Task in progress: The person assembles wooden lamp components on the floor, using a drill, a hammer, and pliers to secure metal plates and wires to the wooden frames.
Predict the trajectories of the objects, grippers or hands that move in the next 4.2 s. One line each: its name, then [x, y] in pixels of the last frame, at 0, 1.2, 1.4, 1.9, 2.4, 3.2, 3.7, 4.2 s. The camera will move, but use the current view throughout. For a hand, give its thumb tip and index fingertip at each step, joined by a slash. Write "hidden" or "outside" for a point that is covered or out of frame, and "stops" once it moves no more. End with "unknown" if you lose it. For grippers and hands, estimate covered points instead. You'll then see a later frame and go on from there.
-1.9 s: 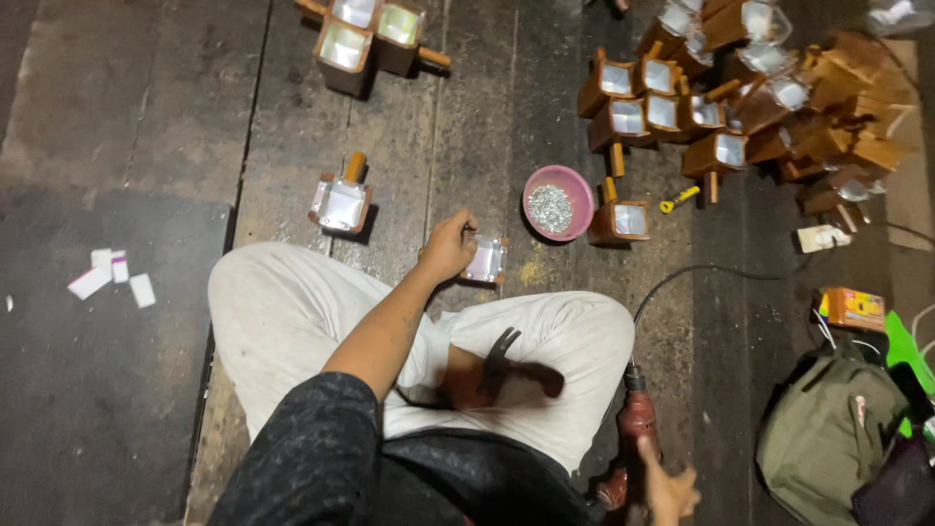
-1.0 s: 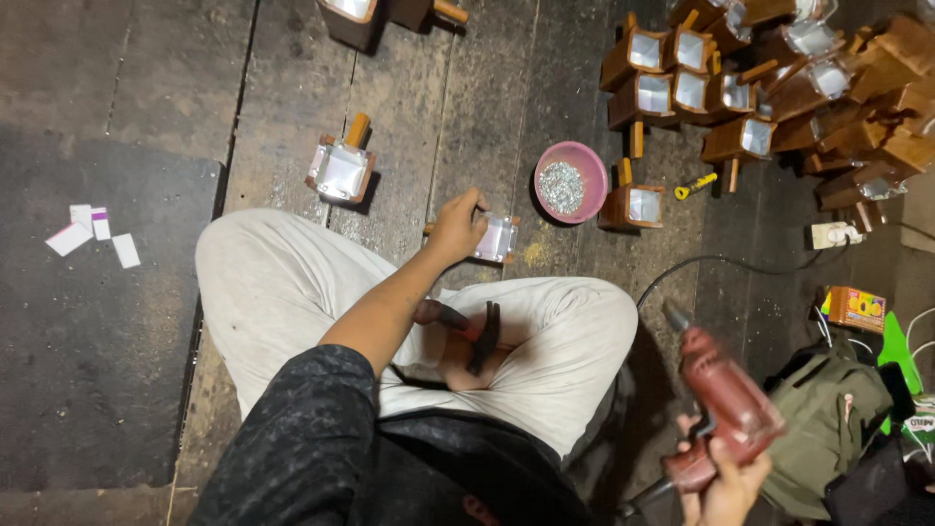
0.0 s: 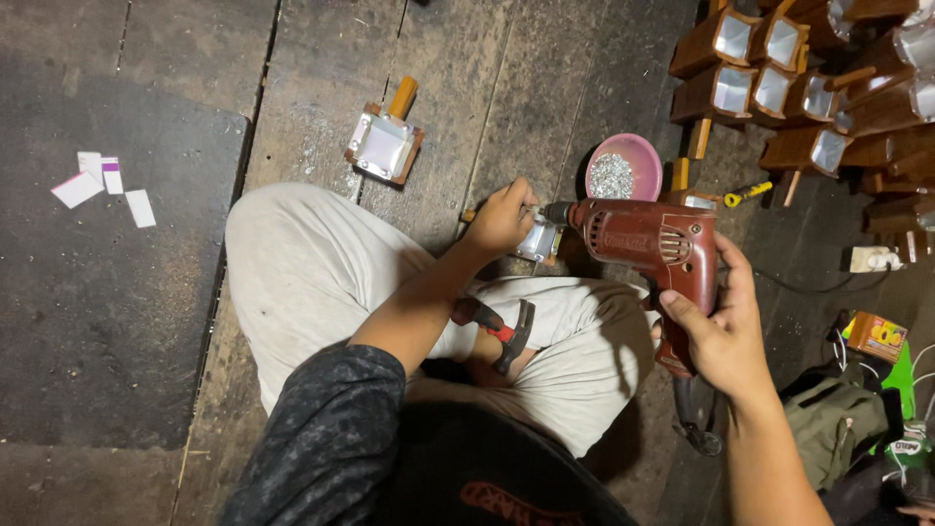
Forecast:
red electric drill: [656, 243] [643, 222] [642, 224] [636, 222] [755, 286] [624, 426] stops
left hand: [526, 214]/[528, 205] [527, 214]/[522, 208] [526, 215]/[523, 208] [528, 215]/[521, 210] [520, 218]/[530, 204] [463, 114]/[464, 120] [534, 155]/[534, 155] [524, 192]/[521, 195]
right hand: [669, 298]/[710, 238] [662, 276]/[700, 212] [660, 278]/[698, 216] [651, 278]/[687, 218] [772, 356]/[841, 301] [626, 461]/[603, 439] [629, 462]/[645, 480] [483, 353]/[497, 320]

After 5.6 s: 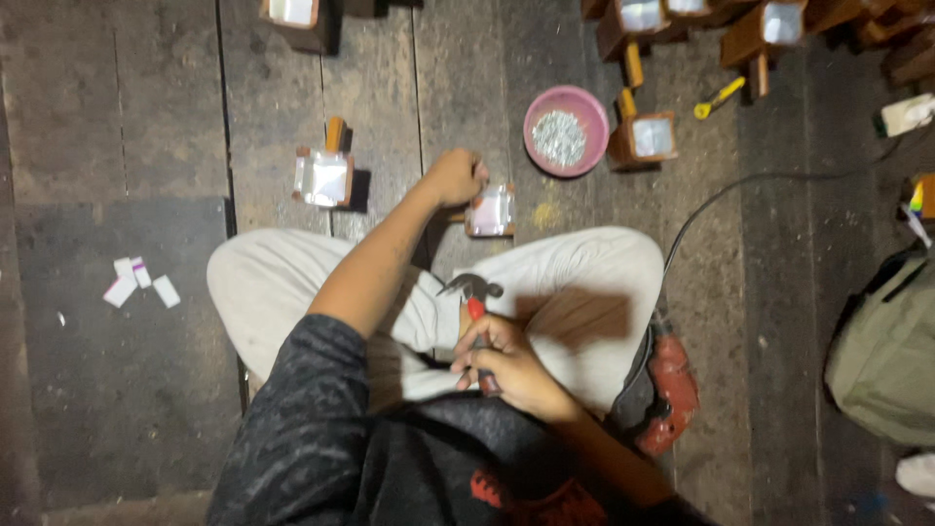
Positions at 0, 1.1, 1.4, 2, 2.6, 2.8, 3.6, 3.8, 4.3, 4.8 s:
claw hammer with red and black handle: [478, 324] [544, 334] [542, 327] [542, 325] [536, 334] [544, 339] [536, 338] [535, 339] [534, 337] [553, 310]
left hand: [481, 177]/[481, 181] [484, 137]/[503, 130] [551, 136]/[557, 130] [567, 151]/[563, 149] [564, 137]/[578, 127] [581, 137]/[590, 133] [483, 185]/[480, 189] [477, 186]/[477, 189] [478, 181]/[475, 181] [475, 182]/[482, 173]
right hand: [466, 360]/[463, 348] [527, 369]/[539, 326] [529, 370]/[534, 325] [527, 368]/[534, 323] [520, 370]/[529, 328] [527, 373]/[537, 329] [520, 370]/[527, 325] [519, 370]/[526, 326] [517, 370]/[527, 319] [565, 335]/[545, 278]

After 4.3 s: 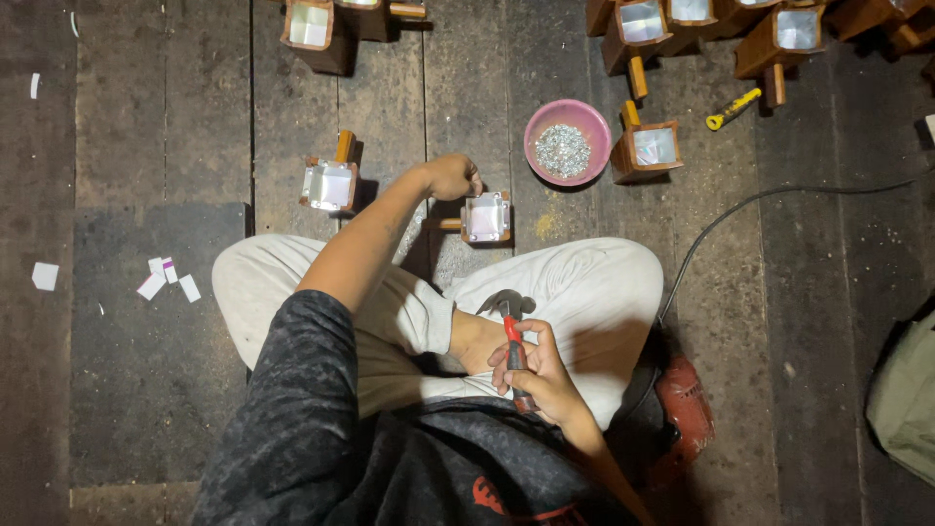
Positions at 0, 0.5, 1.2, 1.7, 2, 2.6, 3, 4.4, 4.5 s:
claw hammer with red and black handle: [514, 342] [532, 313] [505, 217] [511, 215] [505, 223] [515, 382] [524, 358] stops
wooden box with handle and metal lining: [486, 218] [486, 220] [470, 218] [471, 217] [475, 220] [479, 221] [477, 225] [470, 241] [469, 242]
left hand: [481, 193]/[479, 193] [476, 193]/[483, 184] [469, 209]/[473, 193] [470, 210]/[472, 196] [472, 209]/[475, 195] [473, 199]/[490, 191] [494, 207]/[492, 205] [454, 227]/[458, 210] [452, 226]/[455, 209]
right hand: [504, 378]/[517, 328] [549, 343]/[532, 286] [505, 249]/[511, 209] [509, 243]/[522, 209] [503, 241]/[512, 207] [515, 407]/[512, 368] [550, 371]/[572, 380] [649, 147]/[654, 141] [652, 147]/[655, 144]

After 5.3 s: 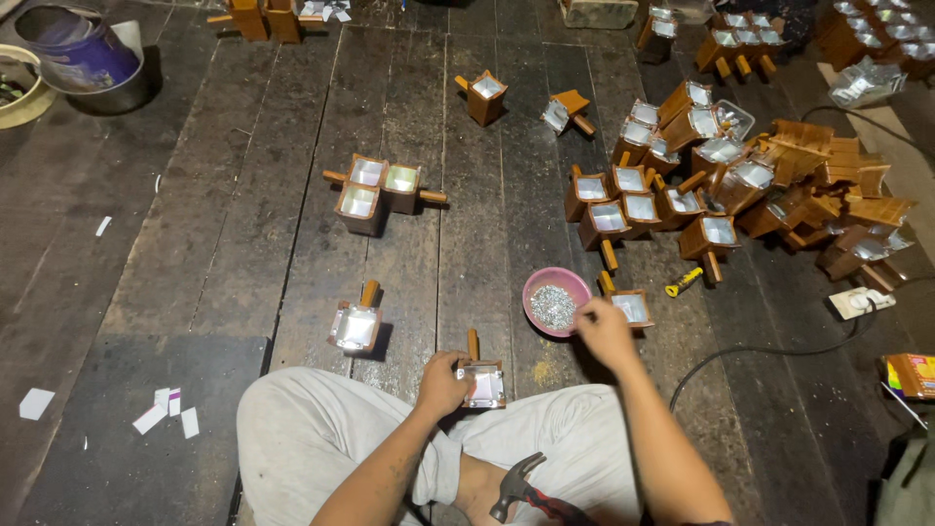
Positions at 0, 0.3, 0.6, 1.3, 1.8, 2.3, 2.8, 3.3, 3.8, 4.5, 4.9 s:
right hand: [579, 319]/[576, 316] [521, 350]/[524, 347] [504, 357]/[511, 350] [479, 373]/[473, 335] [491, 369]/[491, 363] [494, 372]/[495, 371] [494, 373]/[491, 362] [492, 372]/[491, 364] [489, 371]/[489, 364] stops

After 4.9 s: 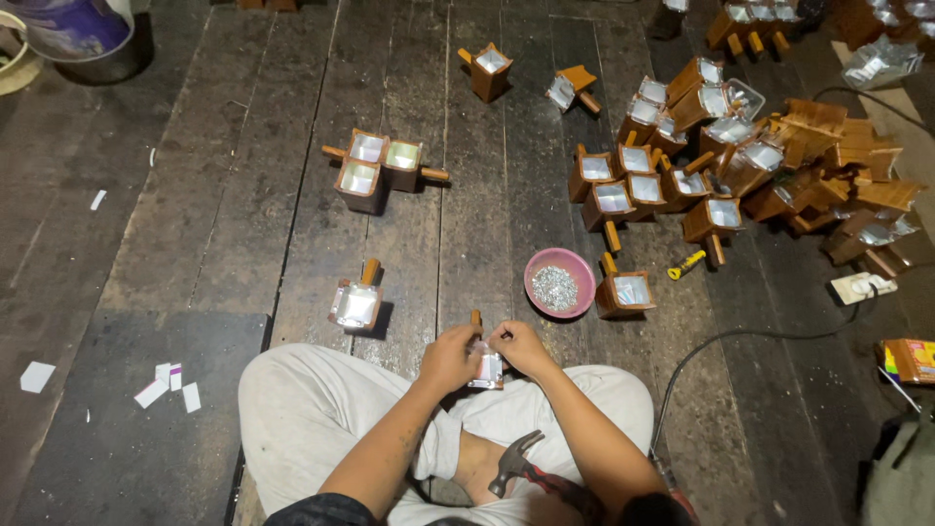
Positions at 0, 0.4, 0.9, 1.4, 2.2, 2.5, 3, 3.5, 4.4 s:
red electric drill: [679, 500] [679, 500] [679, 500] outside [660, 509] [664, 504] [664, 411] [536, 346] [496, 331]

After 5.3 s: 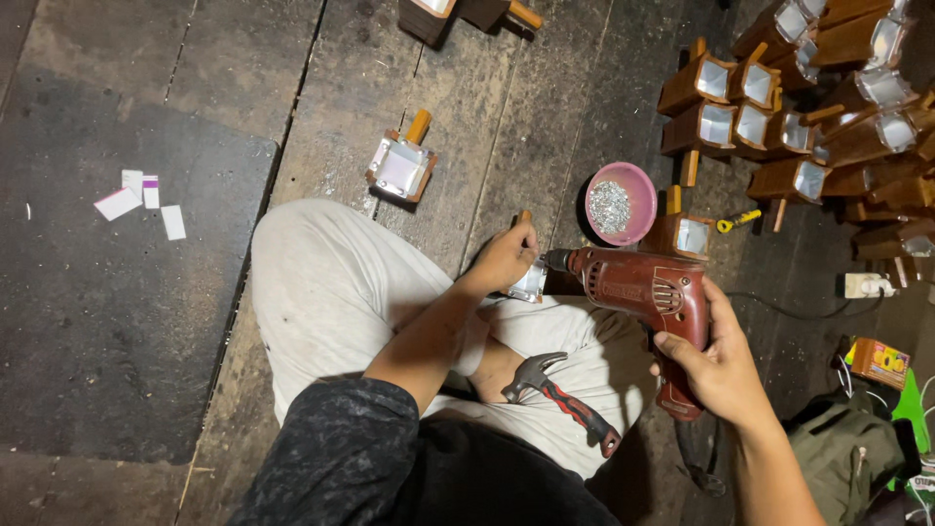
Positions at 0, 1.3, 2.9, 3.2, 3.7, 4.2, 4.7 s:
red electric drill: [644, 291] [623, 275] [647, 435] [646, 436] hidden hidden hidden
left hand: [533, 251]/[532, 248] [530, 248]/[527, 248] [524, 247]/[513, 236] [522, 250]/[514, 245] [526, 248]/[517, 244] stops
right hand: [660, 339]/[689, 275] [646, 322]/[663, 249] [654, 417]/[666, 415] [694, 446]/[712, 446] [602, 225]/[601, 211] [615, 212]/[616, 215] [631, 212]/[630, 206]

